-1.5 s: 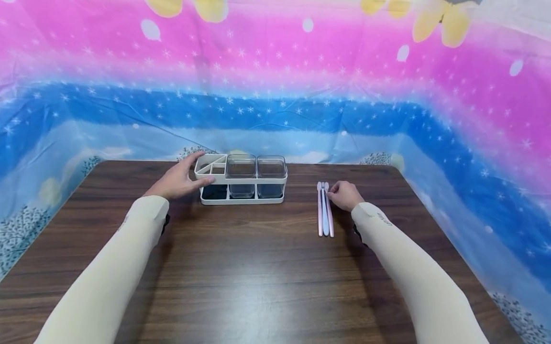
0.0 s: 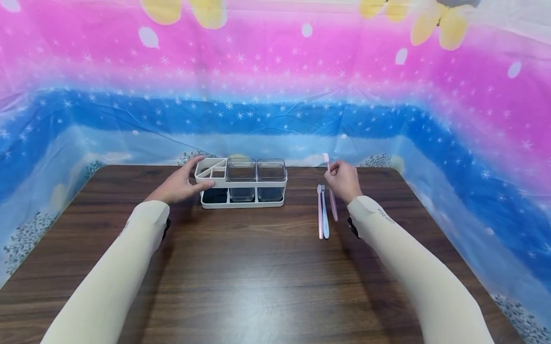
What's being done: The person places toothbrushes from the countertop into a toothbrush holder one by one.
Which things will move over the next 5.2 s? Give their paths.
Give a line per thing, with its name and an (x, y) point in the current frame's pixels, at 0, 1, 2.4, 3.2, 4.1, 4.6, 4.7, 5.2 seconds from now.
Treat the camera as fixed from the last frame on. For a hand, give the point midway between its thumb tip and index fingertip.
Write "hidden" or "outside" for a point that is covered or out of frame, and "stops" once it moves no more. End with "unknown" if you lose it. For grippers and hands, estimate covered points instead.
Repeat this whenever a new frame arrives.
pink toothbrush: (331, 187) (309, 158) (249, 147) (221, 159) (215, 170) (218, 177) (217, 177) (223, 177)
right hand: (322, 172) (302, 145) (246, 143) (218, 153) (212, 164) (212, 170) (212, 171) (225, 168)

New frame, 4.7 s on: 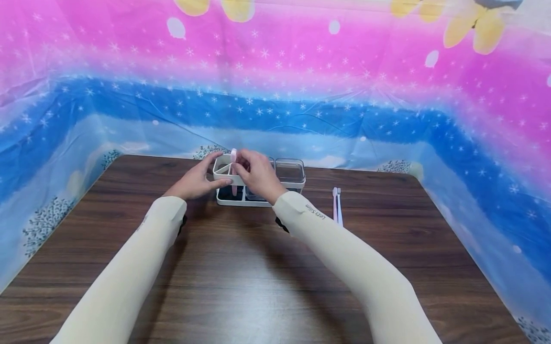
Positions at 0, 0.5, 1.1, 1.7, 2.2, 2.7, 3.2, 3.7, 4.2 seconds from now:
right hand: (230, 166) (243, 163) (275, 158) (300, 159) (316, 166) (322, 172) (327, 184) (331, 197) (333, 199)

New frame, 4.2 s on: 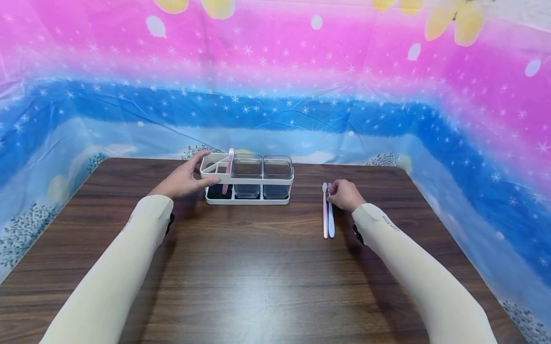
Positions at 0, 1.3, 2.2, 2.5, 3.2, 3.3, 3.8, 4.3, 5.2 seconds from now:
light blue toothbrush: (331, 211) (341, 202) (338, 182) (329, 174) (315, 158) (313, 155) (292, 154) (260, 158) (238, 157)
right hand: (323, 195) (330, 188) (327, 166) (319, 161) (309, 151) (307, 149) (291, 150) (262, 154) (238, 151)

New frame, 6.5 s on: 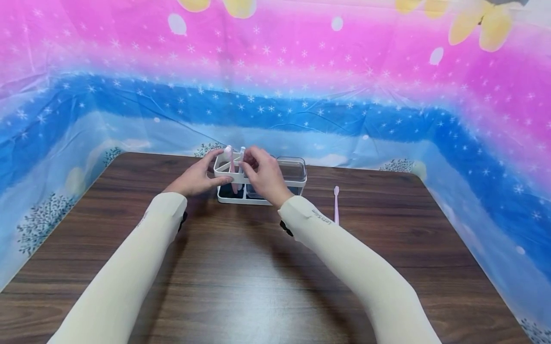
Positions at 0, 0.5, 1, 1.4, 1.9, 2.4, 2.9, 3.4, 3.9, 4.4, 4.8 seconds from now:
right hand: (238, 163) (236, 166) (249, 167) (269, 165) (299, 160) (321, 166) (330, 177) (330, 188) (330, 196) (328, 198) (330, 202)

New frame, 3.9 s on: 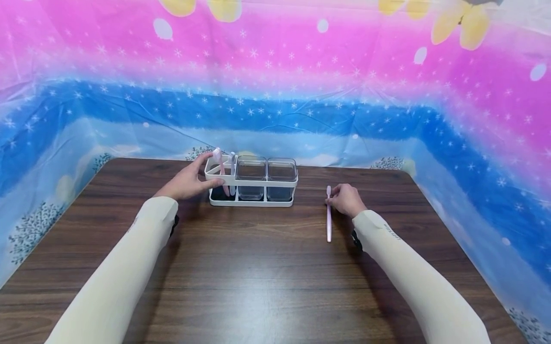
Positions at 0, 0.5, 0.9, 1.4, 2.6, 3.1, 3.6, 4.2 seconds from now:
pink toothbrush: (329, 214) (328, 213) (329, 215) (329, 206) (300, 170) (274, 161) (242, 162) (232, 161)
right hand: (321, 196) (320, 198) (322, 201) (322, 190) (303, 151) (281, 154) (250, 156) (234, 154)

